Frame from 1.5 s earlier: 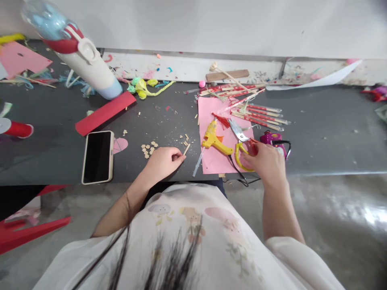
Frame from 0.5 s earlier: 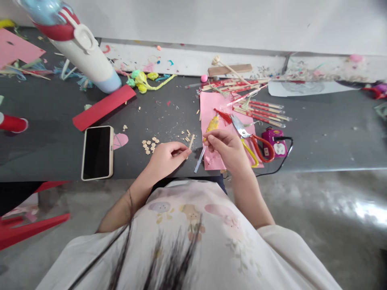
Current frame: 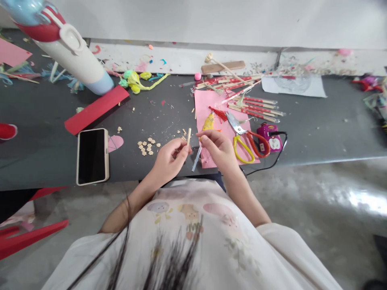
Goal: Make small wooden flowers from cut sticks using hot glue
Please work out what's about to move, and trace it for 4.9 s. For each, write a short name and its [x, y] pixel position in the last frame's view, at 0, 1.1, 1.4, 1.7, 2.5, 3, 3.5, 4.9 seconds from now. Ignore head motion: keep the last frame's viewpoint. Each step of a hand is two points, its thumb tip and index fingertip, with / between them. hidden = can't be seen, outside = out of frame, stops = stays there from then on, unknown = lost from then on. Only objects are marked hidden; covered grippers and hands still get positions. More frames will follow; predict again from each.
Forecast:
short wooden stick: [189, 137] [160, 130] [158, 128] [172, 140] [193, 149] [184, 142] [178, 117] [178, 117]
left hand: [189, 146]/[190, 152] [165, 135]/[167, 141] [161, 132]/[164, 137] [174, 146]/[174, 150] [175, 152]/[179, 148] [170, 155]/[174, 150] [172, 152]/[174, 144] [182, 133]/[182, 133]
right hand: [201, 137]/[197, 137] [200, 147]/[202, 142] [211, 141]/[208, 139] [212, 138]/[208, 142] [195, 143]/[196, 142] [192, 145]/[190, 143] [196, 116]/[190, 110] [197, 142]/[194, 139]

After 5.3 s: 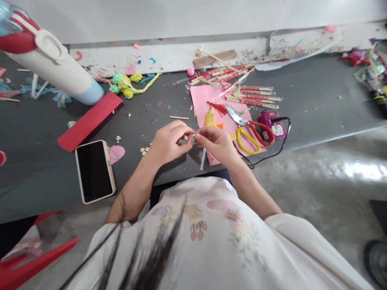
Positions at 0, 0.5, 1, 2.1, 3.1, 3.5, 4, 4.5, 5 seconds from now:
yellow hot glue gun: [210, 119] [210, 119] [210, 119] [210, 119] [210, 119] [210, 119] [211, 125] [239, 121] [231, 130]
tiny wooden flower piece: [194, 135] [196, 134] [197, 135] [197, 135] [195, 132] [183, 120] [185, 122] stops
left hand: [191, 138]/[193, 135] [192, 138]/[196, 133] [195, 139]/[197, 134] [193, 138]/[198, 134] [196, 133]/[195, 132] [187, 121]/[184, 122] [188, 122]/[185, 124] stops
right hand: [194, 136]/[194, 138] [194, 137]/[195, 135] [199, 137]/[197, 137] [195, 139]/[198, 137] [199, 137]/[197, 133] [217, 135]/[221, 126] [215, 135]/[219, 130] [237, 135]/[235, 131] [225, 145]/[218, 139]

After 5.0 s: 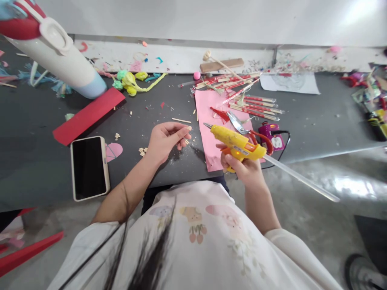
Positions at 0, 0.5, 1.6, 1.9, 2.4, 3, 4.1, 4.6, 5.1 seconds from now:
yellow hot glue gun: [236, 143] [228, 143] [232, 132] [230, 120] [225, 122] [222, 128] [225, 147] stops
tiny wooden flower piece: [190, 128] [191, 129] [194, 134] [200, 140] [203, 145] [203, 149] [188, 126] [190, 128] [190, 129]
left hand: [193, 129]/[190, 130] [192, 131]/[190, 129] [197, 135]/[194, 134] [201, 141]/[199, 141] [205, 149]/[202, 147] [206, 152]/[201, 152] [191, 128]/[187, 132] [192, 130]/[188, 133] [193, 131]/[188, 134]
right hand: [225, 154]/[219, 147] [221, 158]/[213, 156] [213, 148]/[215, 142] [202, 141]/[210, 129] [202, 147]/[207, 132] [203, 151]/[206, 136] [216, 157]/[211, 158] [217, 158]/[212, 162] [218, 159]/[214, 164]

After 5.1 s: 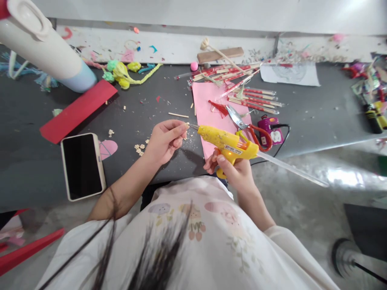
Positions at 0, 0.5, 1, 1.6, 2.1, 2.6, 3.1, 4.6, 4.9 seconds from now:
yellow hot glue gun: [227, 144] [228, 145] [229, 145] [233, 135] [213, 128] [206, 125] [203, 131] stops
tiny wooden flower piece: [187, 124] [187, 124] [188, 125] [183, 120] [178, 115] [174, 113] [173, 112] [183, 124] [183, 123]
left hand: [190, 127]/[185, 129] [190, 126]/[185, 128] [192, 127]/[186, 131] [185, 122]/[182, 125] [181, 117]/[177, 120] [177, 114]/[173, 118] [176, 113]/[172, 117] [185, 125]/[180, 128] [186, 124]/[180, 129]
right hand: [217, 155]/[213, 160] [218, 157]/[213, 161] [218, 156]/[213, 158] [225, 146]/[227, 137] [226, 131]/[221, 127] [202, 138]/[201, 136] [182, 137]/[183, 139] [187, 131]/[195, 123] [191, 128]/[201, 121]

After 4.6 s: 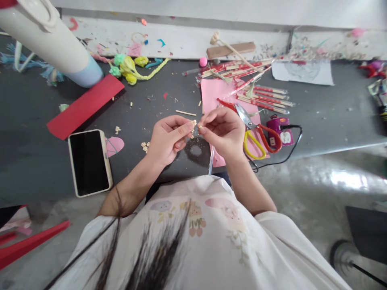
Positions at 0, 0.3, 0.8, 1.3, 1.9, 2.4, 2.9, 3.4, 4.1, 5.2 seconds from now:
tiny wooden flower piece: [195, 122] [195, 122] [196, 123] [195, 123] [196, 123] [195, 124] [195, 124] [195, 124] [198, 125] [201, 130]
left hand: [198, 123]/[191, 127] [199, 123]/[190, 128] [201, 124]/[190, 129] [199, 122]/[189, 129] [199, 124]/[190, 129] [201, 125]/[190, 130] [200, 125]/[190, 130] [199, 126]/[190, 130] [203, 127]/[193, 131] [202, 132]/[199, 131]
right hand: [199, 130]/[207, 122] [202, 127]/[214, 120] [202, 129]/[209, 130] [202, 128]/[204, 126] [199, 126]/[199, 125] [200, 127]/[200, 128] [201, 125]/[200, 128] [202, 124]/[199, 128] [201, 128]/[200, 123] [204, 131]/[200, 127]

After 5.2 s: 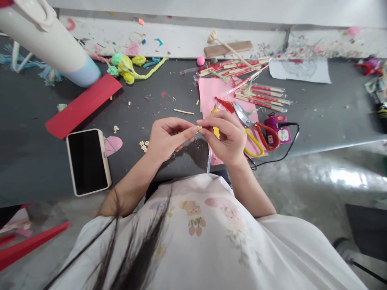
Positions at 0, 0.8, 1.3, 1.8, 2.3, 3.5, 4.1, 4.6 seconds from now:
tiny wooden flower piece: [198, 128] [201, 136] [201, 134] [201, 130] stops
tiny cut wooden bit: [200, 128] [203, 136] [202, 134] [202, 130] stops
left hand: [198, 129]/[196, 129] [195, 141]/[194, 138] [197, 138]/[197, 135] [201, 132]/[198, 133] [200, 131]/[198, 128] [203, 133]/[198, 131] [204, 138]/[201, 133] [203, 133]/[200, 129]
right hand: [201, 129]/[197, 124] [209, 138]/[205, 137] [208, 134]/[204, 135] [203, 132]/[200, 129] stops

